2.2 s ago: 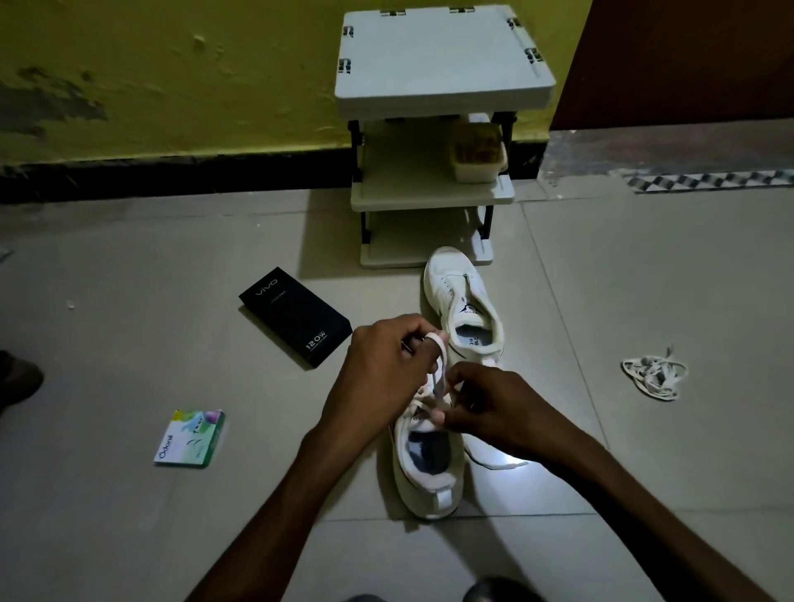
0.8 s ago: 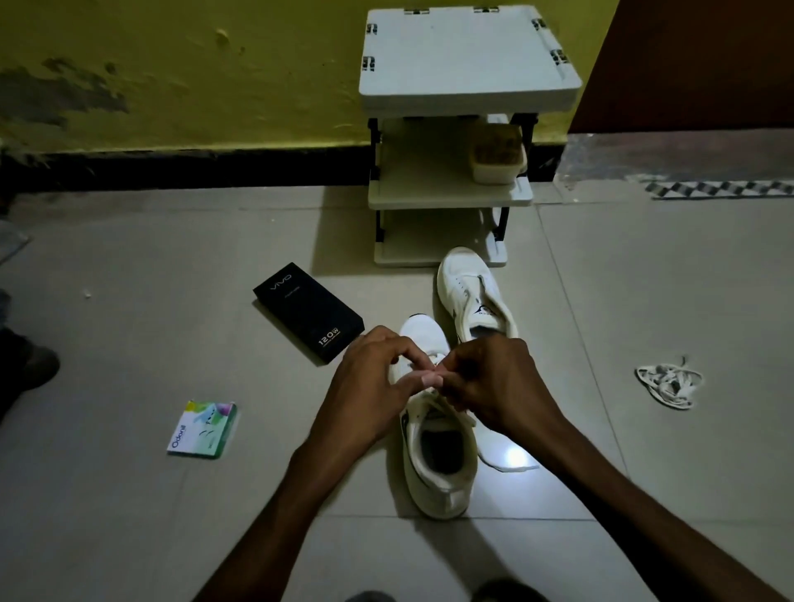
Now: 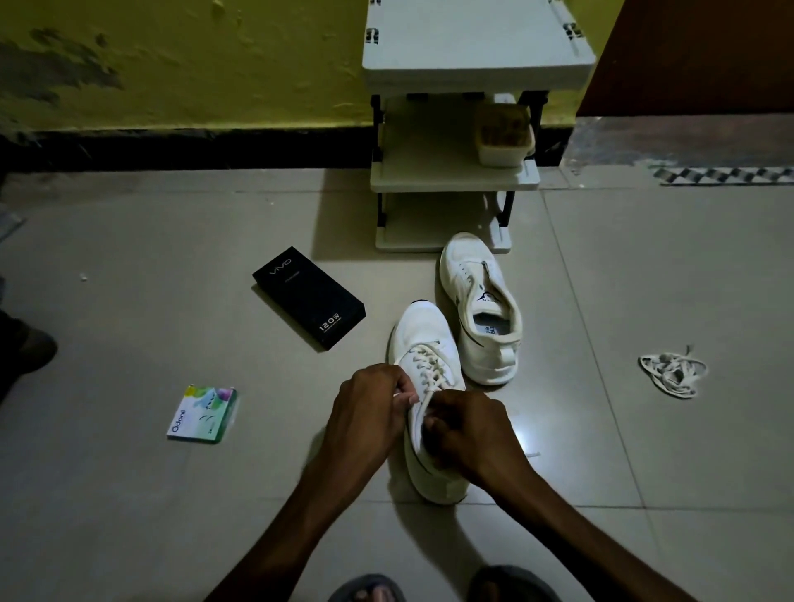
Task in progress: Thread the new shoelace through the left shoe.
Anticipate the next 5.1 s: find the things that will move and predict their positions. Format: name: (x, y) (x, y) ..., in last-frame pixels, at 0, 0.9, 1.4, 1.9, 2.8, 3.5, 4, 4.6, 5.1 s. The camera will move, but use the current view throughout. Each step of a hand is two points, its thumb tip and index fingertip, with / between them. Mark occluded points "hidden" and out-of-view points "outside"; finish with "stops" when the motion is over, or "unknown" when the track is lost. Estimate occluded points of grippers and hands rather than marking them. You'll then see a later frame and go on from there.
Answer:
white sneaker: (427, 395) (429, 397) (429, 399) (432, 400) (436, 405) (438, 405) (438, 404) (444, 400) (441, 407)
white shoelace: (426, 370) (431, 375) (429, 376) (430, 378) (437, 381) (453, 359) (459, 384) (443, 375) (444, 378)
left hand: (412, 386)/(412, 390) (420, 387)/(413, 393) (415, 390)/(421, 395) (422, 393)/(413, 364) (430, 421)/(404, 379) (429, 417)/(423, 398) (427, 419)/(432, 391) (452, 434)/(454, 410) (442, 382)/(438, 394)
right hand: (425, 414)/(422, 419) (433, 406)/(425, 424) (428, 408)/(422, 420) (428, 410)/(420, 421) (472, 378)/(451, 380) (479, 248)/(489, 239) (476, 308)/(463, 311) (482, 431)/(483, 407) (488, 388)/(495, 410)

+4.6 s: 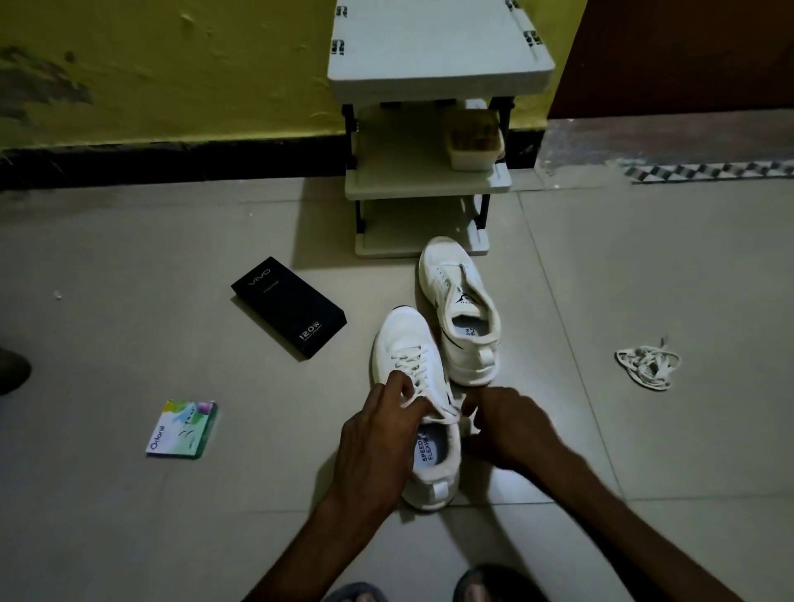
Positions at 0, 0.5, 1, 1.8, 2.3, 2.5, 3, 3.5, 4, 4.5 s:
white shoelace: (422, 379) (420, 381) (416, 365) (413, 376) (412, 378) (411, 377) (402, 372) (395, 373) (401, 356) (417, 358)
left hand: (431, 436)/(432, 412) (417, 385)/(413, 398) (404, 326)/(413, 348) (416, 397)/(406, 398) (401, 384)/(400, 393) (405, 359)/(386, 369) (396, 379)/(383, 360) (355, 327)/(364, 333) (373, 289)/(362, 300) (416, 291)/(433, 293)
right hand: (461, 432)/(463, 409) (463, 390)/(471, 411) (440, 346)/(420, 334) (426, 381)/(434, 349) (423, 408)/(438, 374) (427, 412)/(442, 393) (424, 412)/(439, 387) (420, 417)/(437, 387) (419, 417)/(436, 392) (418, 396)/(425, 363)

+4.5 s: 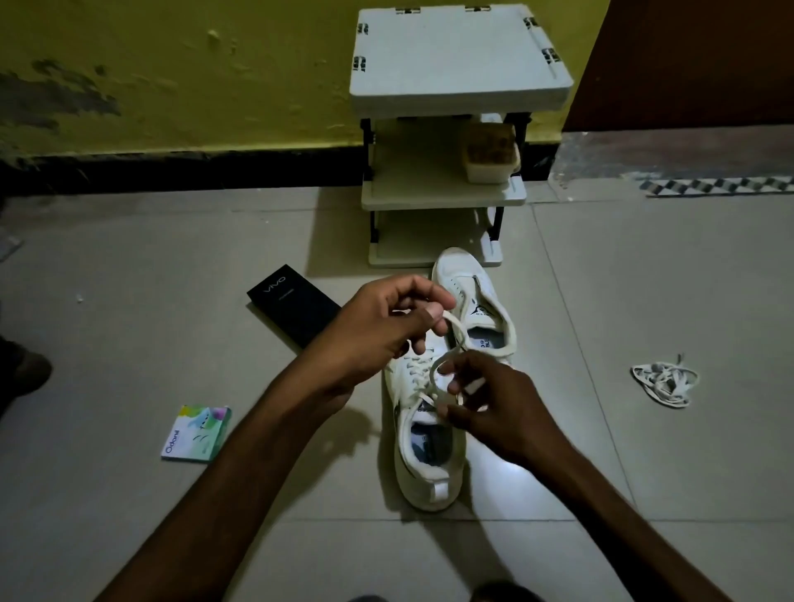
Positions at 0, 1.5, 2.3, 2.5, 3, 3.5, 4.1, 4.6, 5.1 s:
white shoelace: (434, 370) (429, 380) (422, 374) (421, 374) (421, 372) (416, 382) (416, 381) (410, 378) (414, 391)
left hand: (436, 304)/(452, 305) (431, 410)/(413, 393) (417, 410)/(410, 403) (415, 409)/(409, 401) (399, 406)/(407, 402) (392, 397)/(390, 402) (387, 345)/(397, 356) (388, 319)/(388, 371) (374, 335)/(388, 367)
right hand: (434, 407)/(441, 375) (435, 411)/(432, 408) (421, 408)/(434, 415) (416, 410)/(427, 416) (414, 406)/(426, 403) (417, 432)/(433, 394) (417, 436)/(448, 376) (418, 422)/(450, 370) (445, 430)/(463, 426)

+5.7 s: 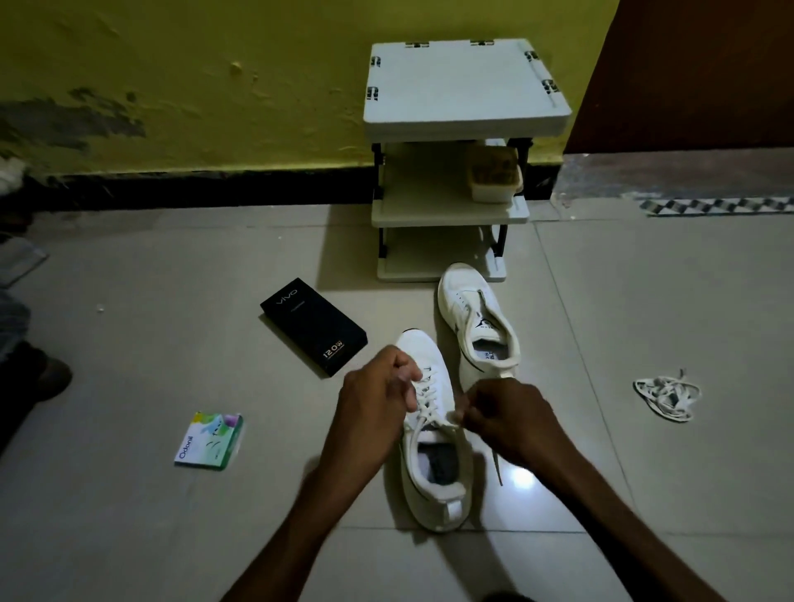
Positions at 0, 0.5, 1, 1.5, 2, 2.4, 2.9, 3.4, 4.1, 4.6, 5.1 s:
white sneaker: (432, 429) (419, 423) (415, 420) (415, 420) (415, 420) (415, 420) (414, 416) (416, 413) (413, 416) (412, 418) (407, 421)
white shoelace: (428, 405) (418, 399) (416, 376) (409, 374) (410, 378) (416, 394) (417, 390) (421, 378) (415, 389) (409, 396) (407, 397)
left hand: (400, 366)/(417, 381) (396, 385)/(407, 385) (402, 308)/(412, 302) (400, 234)/(400, 223) (390, 243)/(396, 245) (395, 392)/(405, 386) (419, 409)/(418, 398) (421, 396)/(422, 395) (403, 398)/(402, 399) (402, 414)/(399, 407) (394, 409)/(388, 413)
right hand: (451, 411)/(460, 419) (442, 416)/(448, 425) (432, 321)/(427, 324) (445, 288)/(430, 299) (444, 293)/(435, 305) (446, 396)/(444, 403) (436, 403)/(445, 414) (428, 407)/(442, 419) (404, 502)/(427, 463) (421, 418)/(427, 408) (400, 471)/(420, 448)

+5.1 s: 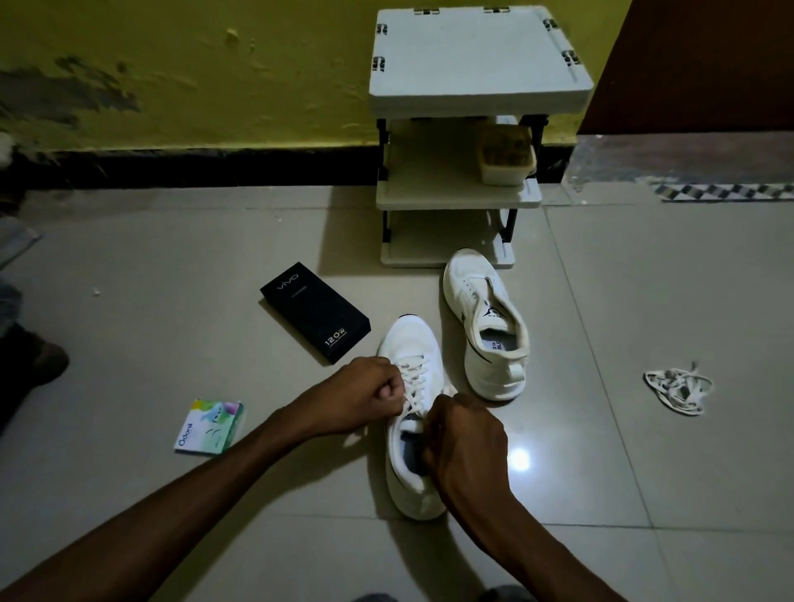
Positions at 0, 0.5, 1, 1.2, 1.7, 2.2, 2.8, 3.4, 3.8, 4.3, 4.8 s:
left hand: (398, 400)/(392, 404) (400, 396)/(400, 396) (403, 392)/(407, 387) (405, 392)/(406, 390) (400, 395)/(390, 396) (403, 385)/(401, 380) (395, 389)/(394, 390) (395, 386)/(390, 388) (391, 373)/(383, 379) (397, 380)/(400, 374) (392, 375)/(390, 378)
right hand: (404, 463)/(425, 441) (414, 444)/(427, 433) (414, 430)/(425, 420) (413, 441)/(424, 427) (399, 464)/(420, 438) (405, 456)/(422, 434) (405, 448)/(423, 432) (400, 458)/(421, 432) (395, 461)/(415, 436) stops

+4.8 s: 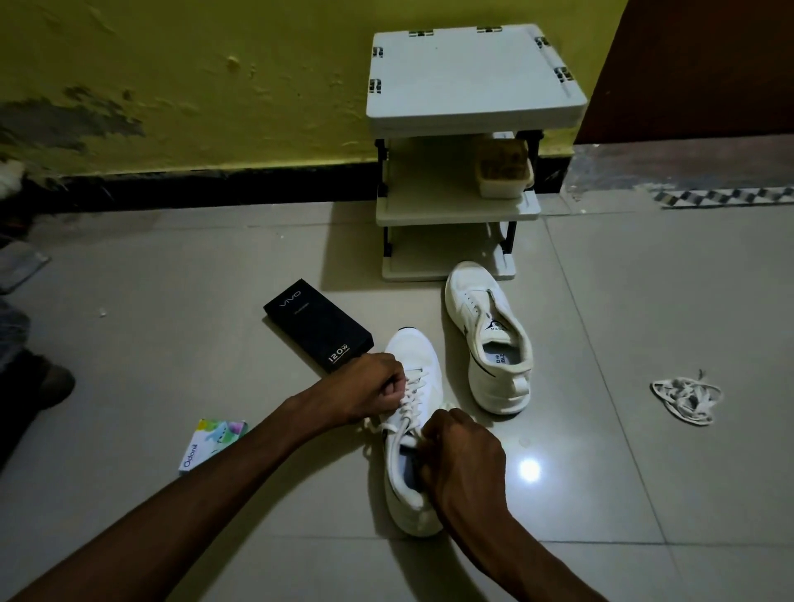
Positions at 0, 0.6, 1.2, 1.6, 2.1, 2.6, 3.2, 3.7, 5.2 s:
white sneaker: (412, 431) (410, 431) (411, 430) (411, 429) (410, 430) (407, 430) (406, 430) (405, 431) (427, 418)
left hand: (396, 392)/(394, 395) (396, 391)/(384, 389) (392, 387)/(391, 383) (397, 386)/(392, 386) (392, 384)/(379, 385) (408, 433)/(374, 437) (390, 426)/(367, 438) (381, 430)/(357, 445) (418, 408)/(402, 418)
right hand: (405, 485)/(422, 456) (401, 480)/(423, 460) (405, 446)/(418, 426) (404, 456)/(419, 433) (406, 452)/(422, 431) (408, 438)/(415, 420) (409, 438)/(419, 420) (400, 461)/(420, 426) (448, 416)/(465, 412)

